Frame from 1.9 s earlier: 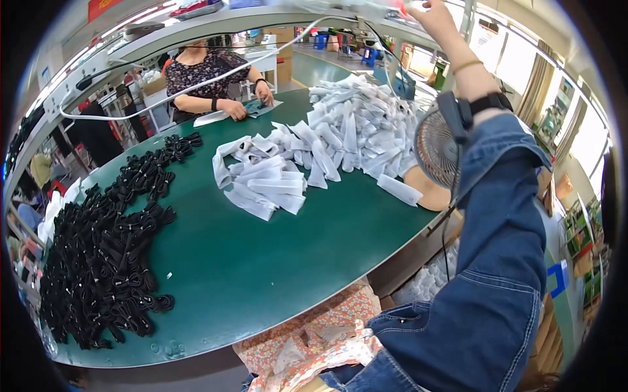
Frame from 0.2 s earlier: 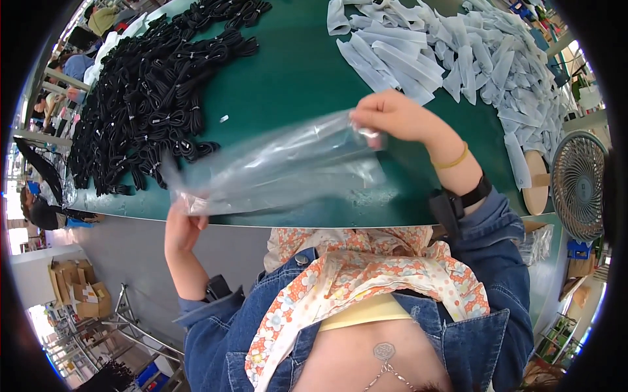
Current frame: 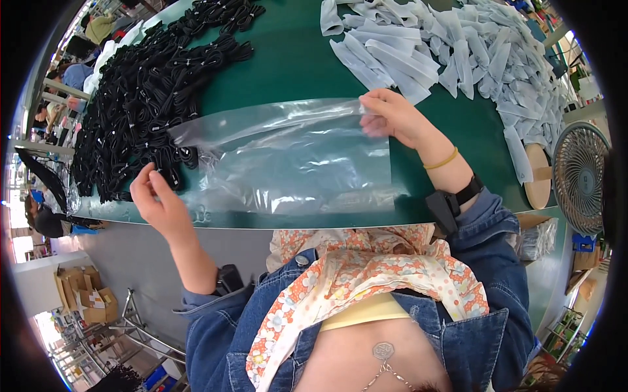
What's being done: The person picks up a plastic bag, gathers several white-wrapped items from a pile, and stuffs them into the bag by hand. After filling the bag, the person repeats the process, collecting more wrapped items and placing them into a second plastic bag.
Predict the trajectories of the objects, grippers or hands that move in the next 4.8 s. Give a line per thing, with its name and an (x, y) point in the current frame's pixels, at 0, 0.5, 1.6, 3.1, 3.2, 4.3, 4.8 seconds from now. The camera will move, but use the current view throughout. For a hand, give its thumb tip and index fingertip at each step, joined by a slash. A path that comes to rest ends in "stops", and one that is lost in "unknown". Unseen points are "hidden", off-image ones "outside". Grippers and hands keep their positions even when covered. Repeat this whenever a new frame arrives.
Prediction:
clear plastic bag: (289, 159) (295, 136) (376, 170) (286, 148) (280, 148) (253, 141) (253, 141)
left hand: (166, 172)/(162, 167) (346, 154)/(344, 131) (401, 269)/(427, 248) (303, 194)/(301, 162) (299, 193)/(296, 163) (264, 164)/(270, 147) (377, 201)/(379, 186)
right hand: (358, 110)/(357, 108) (394, 146)/(403, 126) (350, 172)/(332, 148) (417, 177)/(386, 189) (399, 130)/(369, 142) (444, 145)/(449, 127) (458, 195)/(456, 178)

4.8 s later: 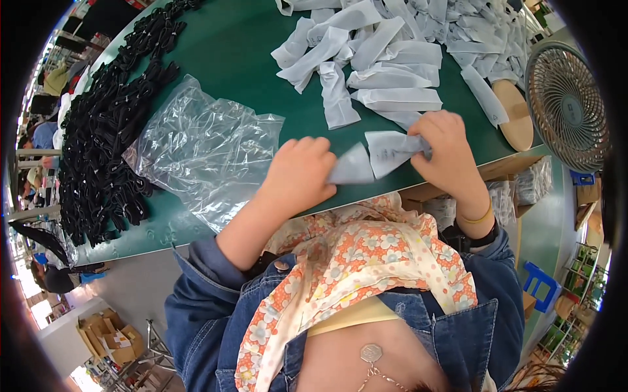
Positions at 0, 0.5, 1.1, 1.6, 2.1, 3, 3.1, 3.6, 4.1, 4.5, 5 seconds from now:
bundle of white-wrapped items: (378, 157) (309, 162) (298, 147) (295, 144) (296, 143) (297, 141) (294, 138) (295, 133) (301, 133) (304, 144) (302, 139)
left hand: (326, 181)/(326, 165) (299, 178)/(280, 158) (319, 178)/(307, 150) (317, 177)/(311, 153) unknown
right hand: (419, 155)/(411, 137) (335, 169)/(330, 135) (324, 155)/(312, 139) (355, 143)/(333, 132) (369, 113)/(363, 103) (305, 95)/(301, 81) (307, 71)/(308, 53) (335, 148)/(328, 131) (307, 73)/(302, 55) (336, 150)/(337, 113) (333, 172)/(323, 109)

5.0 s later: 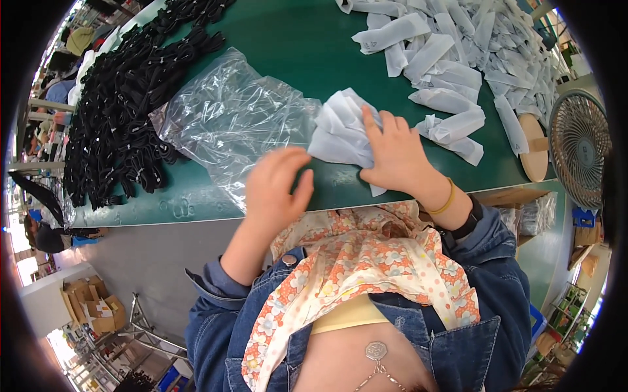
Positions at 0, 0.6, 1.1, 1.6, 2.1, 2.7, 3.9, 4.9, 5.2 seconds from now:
clear plastic bag: (235, 122) (258, 111) (286, 88) (266, 105) (263, 111) (272, 105) stops
bundle of white-wrapped items: (349, 133) (338, 160) (290, 109) (260, 56) (253, 64) stops
bundle of white-wrapped items: hidden hidden hidden hidden hidden (399, 29) (357, 119) (373, 136) (378, 135)
left hand: (306, 172)/(306, 149) (286, 124)/(299, 104) (251, 169)/(245, 156) (277, 175)/(275, 195) (242, 199)/(248, 220) (379, 46)/(369, 34) (357, 136)/(341, 117) (365, 156)/(383, 138) (364, 157)/(382, 139)
right hand: (369, 171)/(370, 109) (374, 196)/(349, 147) (308, 141)/(313, 89) (273, 80)/(277, 44) (272, 157)/(258, 126) (423, 110)/(424, 89) (391, 140)/(399, 114) (431, 154)/(436, 136) (407, 153)/(405, 134)

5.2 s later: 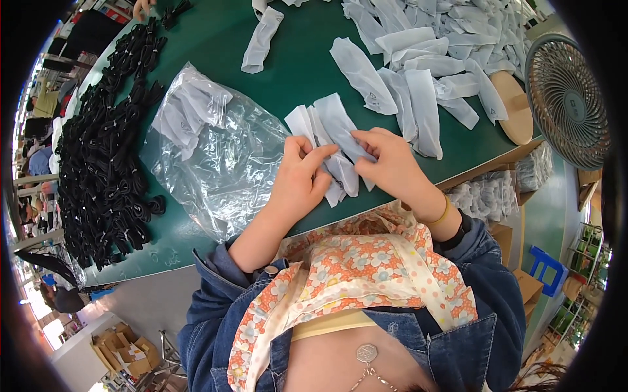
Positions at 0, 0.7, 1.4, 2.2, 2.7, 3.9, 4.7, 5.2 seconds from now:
clear plastic bag: (213, 150) (213, 150) (213, 150) (213, 150) (213, 150) (209, 151) (197, 153) (197, 153)
bundle of white-wrapped items: (329, 145) (328, 149) (341, 142) (332, 141) (350, 161) (194, 184) (150, 147) (150, 147)
left hand: (320, 172)/(333, 149) (323, 176)/(342, 146) (324, 172)/(346, 141) (319, 190)/(328, 161) (338, 189)/(347, 132) (264, 223)/(253, 230) (213, 262)/(207, 268) (246, 78)/(233, 64)
right hand: (365, 155)/(358, 135) (368, 126)/(371, 106) (388, 139)/(389, 113) (356, 185)/(352, 124) (375, 181)/(352, 134) (231, 192)/(198, 155) (286, 231)/(262, 223) (404, 143)/(411, 122)

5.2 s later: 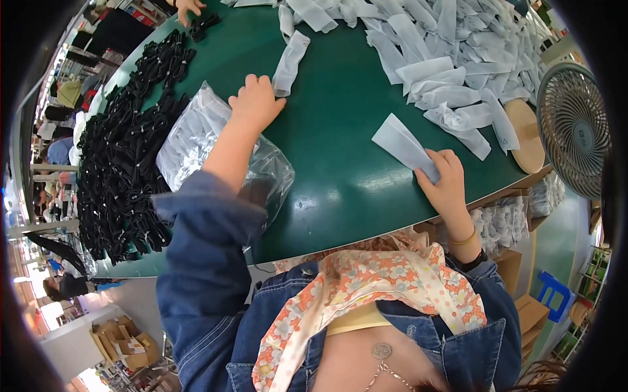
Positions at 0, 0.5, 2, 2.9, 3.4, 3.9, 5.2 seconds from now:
bundle of white-wrapped items: hidden (288, 136) (366, 162) (365, 163) (366, 164) (366, 163) (372, 153)
left hand: (280, 98)/(269, 83) (289, 87)/(290, 101) (367, 185)/(382, 162) (363, 185)/(378, 163) (364, 186)/(379, 164) (365, 186)/(380, 164) (374, 182)/(391, 156)
right hand: (422, 172)/(430, 152) (412, 169)/(418, 145) (384, 181)/(378, 156) (426, 169)/(428, 155) (401, 147)/(410, 122) (399, 151)/(413, 121) (436, 119)/(430, 105)

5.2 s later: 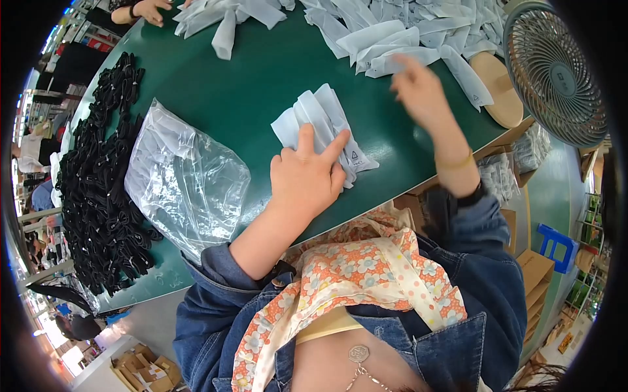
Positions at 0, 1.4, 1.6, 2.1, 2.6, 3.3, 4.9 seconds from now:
clear plastic bag: (185, 178) (185, 178) (185, 178) (182, 180) (165, 186) (172, 185) (186, 184)
bundle of white-wrapped items: (324, 135) (316, 177) (326, 175) (303, 135) (177, 196) (151, 189) (151, 171)
left hand: (332, 166)/(345, 134) (308, 190)/(310, 139) (322, 199)/(320, 141) (222, 212)/(211, 187) (208, 198)/(198, 171) (223, 228)/(220, 232) (207, 269)/(207, 274)
right hand: (393, 84)/(384, 71) (354, 200)/(314, 154) (359, 195)/(315, 161) (342, 188)/(308, 134) (233, 210)/(206, 180) (168, 202)/(144, 182) (315, 144)/(305, 117)

